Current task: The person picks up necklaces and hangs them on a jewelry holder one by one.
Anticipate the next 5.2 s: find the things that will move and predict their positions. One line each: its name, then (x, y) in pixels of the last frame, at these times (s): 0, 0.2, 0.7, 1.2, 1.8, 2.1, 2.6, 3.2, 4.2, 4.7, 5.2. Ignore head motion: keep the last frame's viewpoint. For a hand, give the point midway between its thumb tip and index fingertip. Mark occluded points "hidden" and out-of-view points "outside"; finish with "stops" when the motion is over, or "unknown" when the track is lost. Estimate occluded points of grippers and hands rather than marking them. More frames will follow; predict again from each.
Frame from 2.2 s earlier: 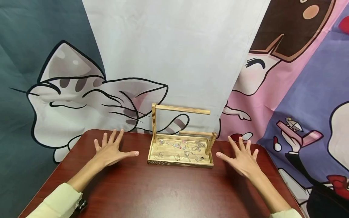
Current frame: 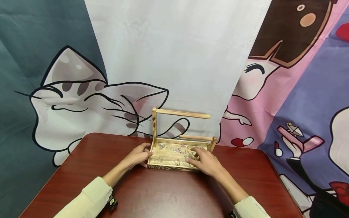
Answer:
pastel beaded necklace: (178, 150) (178, 150) (178, 150) (178, 150) (175, 150) (175, 151) (178, 151) (178, 153) (187, 147) (190, 143) (193, 138)
right hand: (188, 155) (187, 155) (184, 154) (179, 153) (178, 154) (179, 155) (179, 151) (178, 151) (186, 140) (191, 134) (195, 125)

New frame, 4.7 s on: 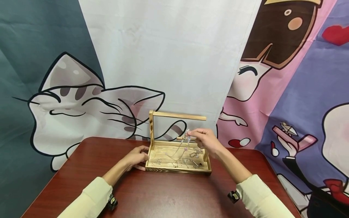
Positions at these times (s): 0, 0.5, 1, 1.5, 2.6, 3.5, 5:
pastel beaded necklace: (186, 144) (189, 138) (194, 129) (200, 121) (210, 109) (208, 118) (186, 123)
right hand: (188, 135) (191, 126) (196, 116) (202, 107) (215, 90) (211, 102) (185, 108)

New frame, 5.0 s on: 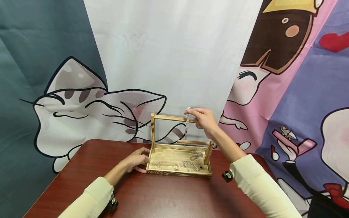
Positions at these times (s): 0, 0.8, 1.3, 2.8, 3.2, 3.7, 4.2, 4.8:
pastel beaded necklace: (187, 126) (172, 127) (164, 129) (160, 132) stops
right hand: (186, 111) (169, 113) (162, 115) (160, 137) (163, 141) (163, 149) (171, 152) (184, 155)

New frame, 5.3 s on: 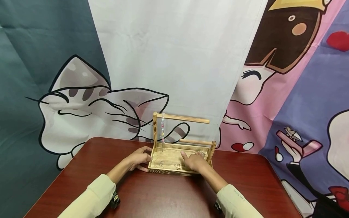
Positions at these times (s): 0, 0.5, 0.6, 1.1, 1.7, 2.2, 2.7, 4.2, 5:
right hand: (186, 157) (180, 156) (179, 157) (168, 157) (165, 153) (174, 156) (175, 155) (172, 152) (174, 142)

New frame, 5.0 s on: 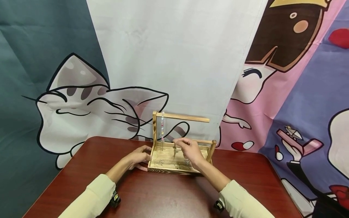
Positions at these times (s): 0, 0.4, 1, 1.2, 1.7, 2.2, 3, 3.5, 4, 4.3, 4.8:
silver chain necklace with dark pendant: (175, 151) (178, 147) (180, 143) (183, 140) (191, 128) (198, 118) (213, 112) (209, 119) (204, 122) (199, 124) (189, 128)
right hand: (174, 141) (178, 134) (182, 124) (185, 120) (194, 109) (202, 96) (217, 90) (213, 99) (207, 104) (202, 106) (190, 110)

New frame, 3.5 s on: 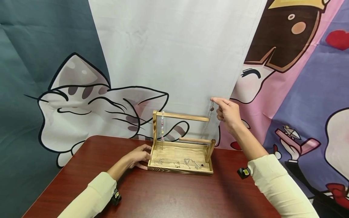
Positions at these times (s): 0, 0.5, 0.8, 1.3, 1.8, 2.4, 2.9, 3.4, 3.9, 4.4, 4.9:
silver chain necklace with dark pendant: (208, 118) (203, 121) (199, 123) (188, 127) (181, 130) (171, 130) (167, 131) stops
right hand: (213, 99) (207, 103) (201, 106) (190, 110) (181, 113) (170, 116) (166, 118) (169, 123) (169, 134) (170, 147) (181, 155)

